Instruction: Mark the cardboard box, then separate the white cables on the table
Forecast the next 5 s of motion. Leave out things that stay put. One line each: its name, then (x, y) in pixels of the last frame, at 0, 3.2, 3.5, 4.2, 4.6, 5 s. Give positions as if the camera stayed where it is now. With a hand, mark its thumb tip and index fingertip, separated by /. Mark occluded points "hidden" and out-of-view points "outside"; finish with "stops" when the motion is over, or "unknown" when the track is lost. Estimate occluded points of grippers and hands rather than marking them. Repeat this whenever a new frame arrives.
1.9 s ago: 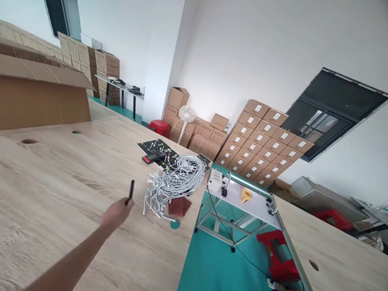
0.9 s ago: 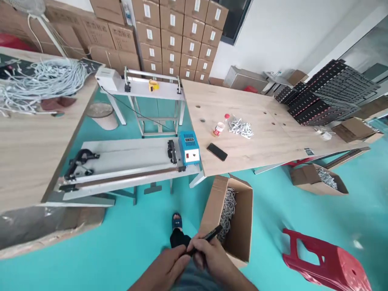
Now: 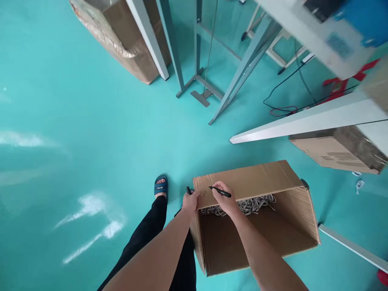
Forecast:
black marker pen: (221, 192) outside outside stops

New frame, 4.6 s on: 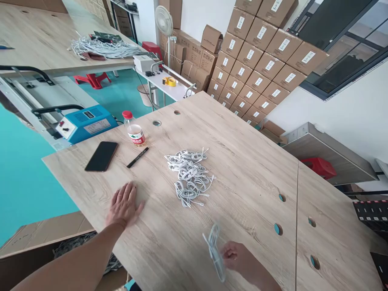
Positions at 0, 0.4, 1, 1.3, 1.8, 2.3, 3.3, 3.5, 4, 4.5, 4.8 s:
coiled white cable: (181, 192) (181, 192) (177, 191) (215, 257) hidden hidden hidden hidden hidden hidden hidden
coiled white cable: hidden hidden hidden (186, 199) (190, 203) (241, 259) hidden hidden hidden hidden hidden
coiled white cable: hidden hidden hidden hidden (201, 185) (201, 185) (221, 229) hidden hidden hidden hidden
coiled white cable: hidden hidden hidden hidden hidden hidden hidden hidden (197, 183) (220, 251) hidden
right hand: (222, 258)/(223, 253) (187, 201)/(185, 191) (176, 196)/(174, 192) (215, 270)/(207, 243) (188, 210)/(186, 199) (242, 267)/(235, 249) (225, 234)/(222, 227) (218, 226)/(215, 212) (200, 179)/(200, 180) (222, 240)/(227, 233) (191, 206)/(188, 190)

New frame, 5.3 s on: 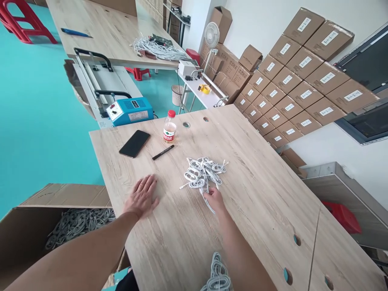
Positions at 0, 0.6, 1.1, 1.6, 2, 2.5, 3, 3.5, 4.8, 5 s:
coiled white cable: (193, 177) (191, 180) (212, 229) (214, 252) (214, 252) hidden hidden hidden hidden hidden
coiled white cable: hidden hidden (200, 199) (200, 199) (191, 194) (215, 233) stops
coiled white cable: hidden hidden hidden hidden hidden hidden hidden (216, 169) (206, 164) (211, 163)
right hand: (203, 193)/(205, 191) (199, 188)/(193, 176) (218, 226)/(216, 229) unknown

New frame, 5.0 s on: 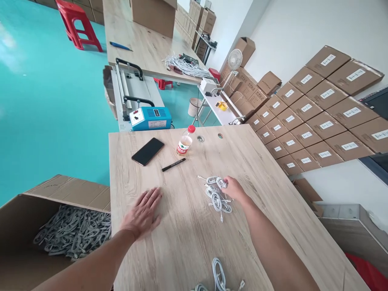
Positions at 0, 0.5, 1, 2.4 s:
coiled white cable: (222, 184) (239, 204) hidden (243, 289)
right hand: (224, 188)/(223, 183) (242, 196)/(242, 196) unknown

